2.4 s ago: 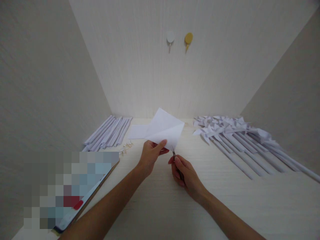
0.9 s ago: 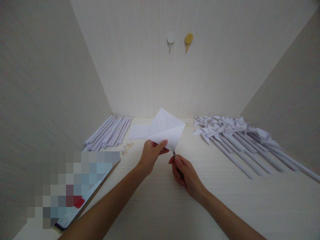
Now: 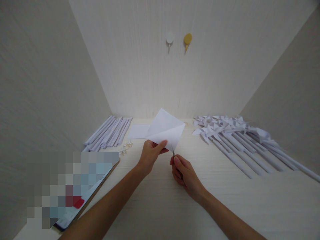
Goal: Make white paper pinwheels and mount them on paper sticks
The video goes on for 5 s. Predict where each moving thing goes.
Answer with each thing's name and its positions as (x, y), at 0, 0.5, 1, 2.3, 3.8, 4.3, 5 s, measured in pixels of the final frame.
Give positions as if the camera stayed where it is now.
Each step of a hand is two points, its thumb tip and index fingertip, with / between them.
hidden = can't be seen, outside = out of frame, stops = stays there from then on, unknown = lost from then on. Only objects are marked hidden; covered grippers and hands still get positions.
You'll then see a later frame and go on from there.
creased white paper square: (166, 129) (166, 129) (167, 129) (168, 132) (170, 135) stops
left hand: (169, 140)/(169, 141) (170, 140)/(169, 141) (170, 141)/(170, 142) (170, 144)/(169, 147) (172, 149)/(171, 150) (173, 149)/(172, 153) (174, 150)/(170, 155)

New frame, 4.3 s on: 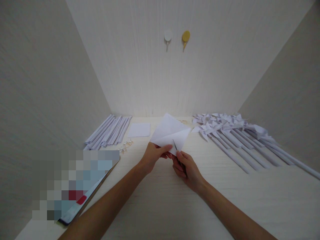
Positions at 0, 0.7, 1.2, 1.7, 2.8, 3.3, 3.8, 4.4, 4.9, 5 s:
creased white paper square: (170, 133) (171, 134) (171, 134) (171, 134) (171, 134) (171, 134) (167, 129) (157, 126) (170, 137) (171, 138)
left hand: (173, 146)/(172, 150) (174, 147)/(170, 152) (174, 148)/(170, 152) (174, 147)/(170, 152) (175, 147)/(170, 152) (174, 148)/(170, 152) (170, 142)/(166, 146) (157, 134)/(155, 132) (165, 138)/(164, 142) (167, 141)/(164, 144)
right hand: (176, 150)/(176, 159) (176, 150)/(175, 159) (176, 150)/(176, 159) (176, 150)/(176, 160) (175, 150)/(175, 159) (175, 150)/(176, 160) (173, 151)/(172, 160) (180, 147)/(176, 152) stops

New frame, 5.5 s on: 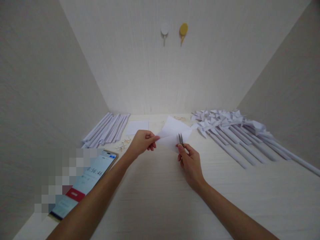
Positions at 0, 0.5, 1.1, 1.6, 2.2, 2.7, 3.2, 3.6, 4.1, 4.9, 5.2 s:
creased white paper square: (174, 132) (174, 131) (162, 122) (162, 121) (165, 122) (165, 122) (166, 122) (165, 123) (166, 122) (168, 126) (165, 124)
small black thread snips: (182, 145) (182, 146) (181, 146) (175, 155) (175, 156) (175, 155) (175, 154) (174, 153) stops
left hand: (160, 137)/(155, 143) (170, 140)/(168, 147) (166, 136)/(165, 137) (167, 133)/(168, 137) (168, 136)/(168, 141) (168, 136)/(168, 141) (169, 136)/(169, 141) (169, 137)/(169, 142) (168, 137)/(169, 141) (169, 141)/(167, 150) (167, 139)/(166, 147)
right hand: (178, 144)/(176, 148) (179, 144)/(175, 146) (178, 145)/(173, 147) (172, 149)/(167, 155) (172, 149)/(167, 155) (171, 148)/(169, 156) stops

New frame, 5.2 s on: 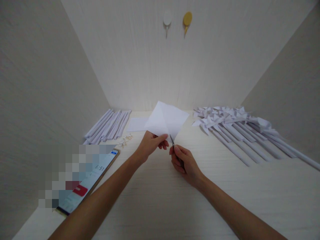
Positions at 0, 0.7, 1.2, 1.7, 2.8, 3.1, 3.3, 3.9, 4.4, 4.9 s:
creased white paper square: (166, 121) (164, 120) (169, 123) (171, 125) stops
left hand: (168, 135)/(168, 144) (168, 134)/(167, 142) (172, 138)/(169, 146) (173, 140)/(168, 149) (174, 141)/(170, 151) (175, 141)/(171, 151) (173, 141)/(170, 149) (171, 137)/(169, 141) stops

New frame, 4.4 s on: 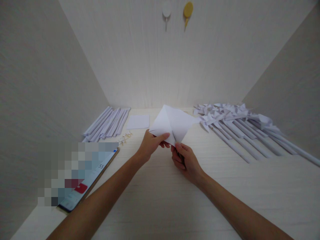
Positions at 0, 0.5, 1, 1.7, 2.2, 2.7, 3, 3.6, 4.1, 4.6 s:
creased white paper square: (171, 123) (172, 124) (172, 124) (150, 114) (163, 122) (174, 125) (176, 124) (177, 123) (173, 122) (161, 111)
small black thread snips: (178, 146) (178, 146) (178, 146) (178, 144) (184, 140) (184, 139) (186, 139) (186, 139) (183, 138) (179, 143)
left hand: (171, 134)/(168, 139) (171, 135)/(169, 139) (172, 135)/(169, 139) (154, 122)/(152, 121) (158, 126)/(159, 126) (160, 127)/(157, 127) (154, 121)/(155, 127) (156, 122)/(153, 131) (175, 134)/(173, 140) (168, 127)/(166, 128)

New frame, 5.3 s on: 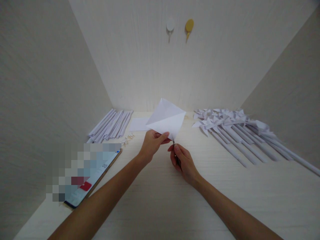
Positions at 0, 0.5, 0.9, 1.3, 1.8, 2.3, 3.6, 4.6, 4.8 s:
creased white paper square: (167, 119) (167, 119) (167, 119) (167, 119) (167, 119) (167, 119) (168, 120) (172, 125) (172, 125)
left hand: (172, 132)/(170, 135) (171, 132)/(170, 134) (172, 132)/(170, 134) (172, 133)/(171, 135) (172, 133)/(170, 136) (173, 133)/(170, 136) (171, 134)/(169, 137) (175, 140)/(174, 145) (174, 141)/(173, 145)

